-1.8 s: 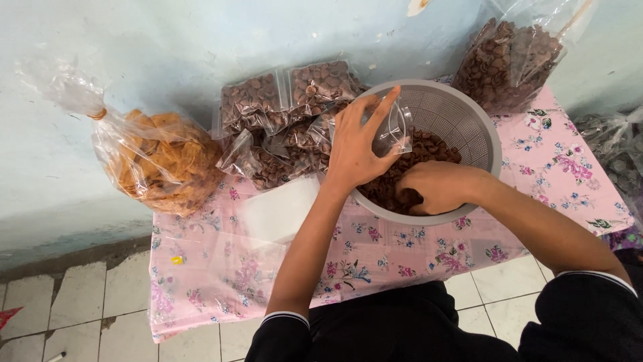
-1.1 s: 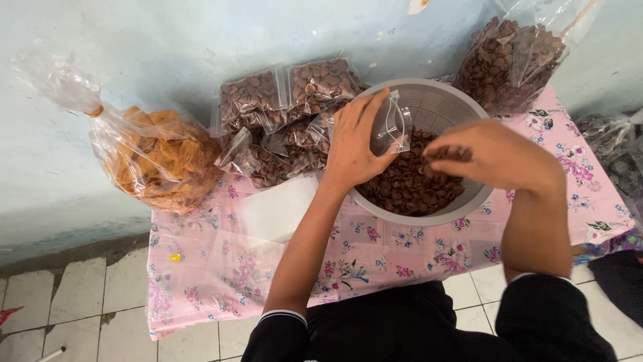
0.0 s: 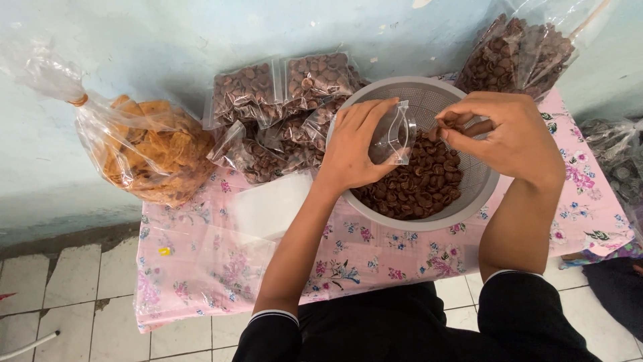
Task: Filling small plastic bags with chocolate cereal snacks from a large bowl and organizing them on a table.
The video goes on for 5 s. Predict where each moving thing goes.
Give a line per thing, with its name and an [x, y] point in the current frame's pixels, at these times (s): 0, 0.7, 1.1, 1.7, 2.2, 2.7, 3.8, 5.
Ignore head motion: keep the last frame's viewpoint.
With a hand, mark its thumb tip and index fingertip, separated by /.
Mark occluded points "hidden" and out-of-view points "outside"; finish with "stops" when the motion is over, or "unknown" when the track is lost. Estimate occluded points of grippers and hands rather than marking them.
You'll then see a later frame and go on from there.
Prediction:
handful of chocolate cereal: [449, 126] [437, 123] [421, 128] hidden hidden hidden hidden hidden
left hand: [405, 150]/[397, 103] [407, 149]/[399, 102] [404, 150]/[399, 104] [406, 151]/[397, 103] [406, 150]/[399, 102] [405, 151]/[398, 103] [403, 148]/[396, 91] [393, 143]/[403, 97]
right hand: [442, 132]/[438, 118] [428, 126]/[417, 113] [412, 144]/[424, 129] [415, 136]/[431, 126] [416, 130]/[415, 103] [408, 131]/[410, 113] [397, 195]/[394, 179] [429, 138]/[429, 118]

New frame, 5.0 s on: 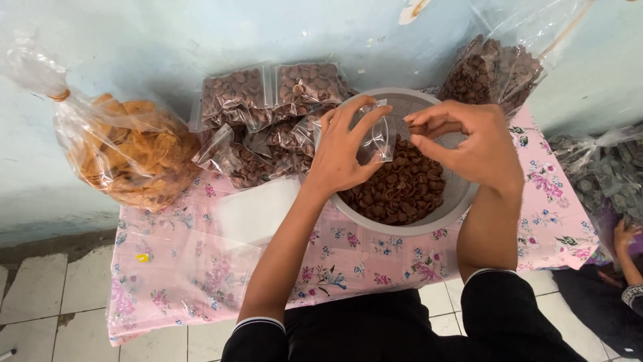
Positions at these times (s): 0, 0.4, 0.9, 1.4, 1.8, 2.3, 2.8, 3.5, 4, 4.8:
handful of chocolate cereal: [419, 129] [408, 132] [406, 129] [401, 124] [404, 128] hidden hidden hidden hidden hidden
left hand: [380, 149]/[390, 105] [391, 155]/[386, 105] [395, 154]/[392, 105] [384, 156]/[391, 107] [382, 157]/[390, 109] [387, 159]/[391, 114] [382, 160]/[390, 115] stops
right hand: [415, 144]/[415, 125] [402, 142]/[398, 127] [404, 137]/[400, 121] [403, 134]/[402, 123] [401, 136]/[395, 126] [441, 104]/[437, 142] [449, 101]/[432, 104] [501, 79]/[531, 62] [527, 88]/[551, 89] [406, 172]/[409, 146]

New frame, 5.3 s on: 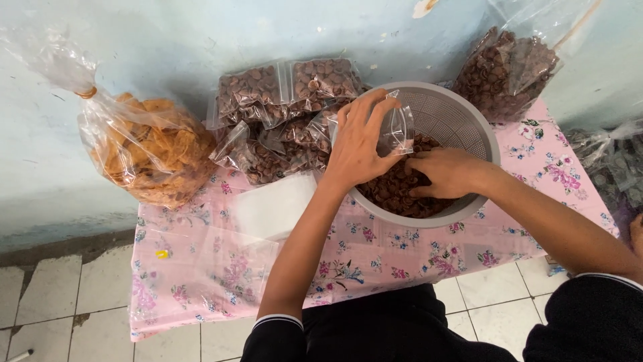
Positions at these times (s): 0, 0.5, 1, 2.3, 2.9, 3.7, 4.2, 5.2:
handful of chocolate cereal: hidden hidden hidden [422, 173] [445, 124] [437, 115] [434, 118] hidden
left hand: [409, 143]/[403, 101] [416, 156]/[413, 94] [400, 140]/[394, 86] [399, 144]/[401, 92] [400, 148]/[404, 92] stops
right hand: [409, 193]/[408, 164] [404, 205]/[399, 191] [399, 200]/[395, 198] [410, 182]/[405, 181] [434, 130]/[433, 117] [430, 119]/[424, 108] [426, 123]/[423, 112] [429, 122]/[430, 105]

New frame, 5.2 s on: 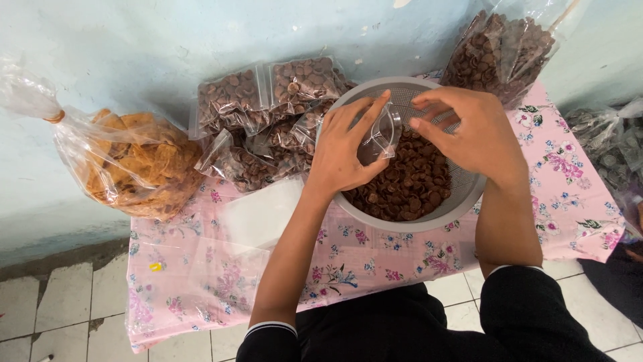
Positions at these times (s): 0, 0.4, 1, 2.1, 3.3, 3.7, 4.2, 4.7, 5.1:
handful of chocolate cereal: hidden hidden hidden hidden [425, 167] [465, 144] [417, 126] [411, 126] hidden
left hand: [386, 152]/[388, 94] [389, 147]/[389, 90] [390, 145]/[390, 92] [386, 141]/[388, 94] [384, 146]/[388, 100] [385, 147]/[390, 107] stops
right hand: [413, 122]/[413, 103] [408, 194]/[410, 160] [394, 212]/[373, 191] [402, 196]/[405, 196] [408, 170]/[407, 163] [436, 147]/[445, 137] [409, 131]/[405, 116] [396, 140]/[403, 119] [400, 125]/[402, 115]

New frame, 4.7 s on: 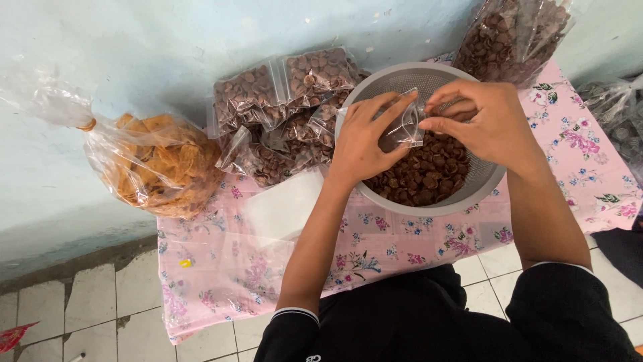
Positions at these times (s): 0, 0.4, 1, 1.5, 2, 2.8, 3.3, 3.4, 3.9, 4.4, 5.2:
small clear zip bag: [399, 125] [399, 125] [393, 114] [395, 115] [394, 116] [400, 127] [401, 127] [401, 127] [397, 123] [342, 111] [351, 113]
handful of chocolate cereal: hidden hidden hidden [420, 144] [452, 92] [445, 108] [439, 108] [438, 109] hidden hidden hidden
left hand: [409, 140]/[413, 96] [410, 140]/[412, 93] [405, 127]/[400, 79] [407, 128]/[401, 79] [406, 132]/[401, 83] [412, 144]/[419, 97] [411, 144]/[417, 97] [410, 144]/[417, 96] [409, 141]/[409, 92] [318, 98]/[332, 57] [360, 127]/[368, 85]
right hand: [419, 128]/[425, 107] [424, 113]/[424, 103] [418, 180]/[423, 162] [413, 156]/[426, 150] [441, 97]/[443, 81] [424, 117]/[432, 108] [430, 113]/[425, 106] [431, 115]/[425, 106] [431, 117]/[423, 111] [408, 202]/[376, 164] [404, 182]/[384, 160]

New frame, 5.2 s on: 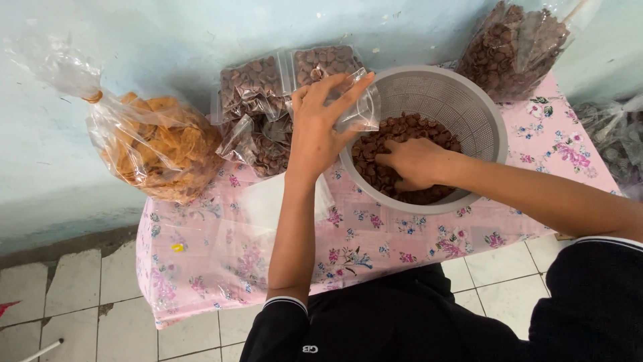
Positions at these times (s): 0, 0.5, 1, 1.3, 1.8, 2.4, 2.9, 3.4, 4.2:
small clear zip bag: [352, 108] [364, 120] [377, 114] [377, 111] [376, 112] [371, 108] stops
handful of chocolate cereal: hidden [409, 142] [419, 99] [413, 93] [421, 95] hidden hidden hidden hidden
handful of chocolate cereal: hidden hidden hidden hidden hidden hidden hidden [388, 139] [392, 82]
left hand: [360, 122]/[370, 80] [376, 136]/[388, 91] [393, 126]/[385, 77] [401, 123]/[381, 73] [400, 124]/[380, 74] [390, 118]/[371, 70] [382, 120]/[369, 69] [381, 121]/[368, 69] [383, 116]/[370, 72]
right hand: [398, 181]/[380, 159] [401, 156]/[399, 146] [407, 110]/[407, 101] [403, 105]/[396, 83] [398, 107]/[407, 96] [396, 83]/[397, 79] [356, 153]/[366, 134] [371, 161]/[382, 144] [397, 88]/[390, 86]

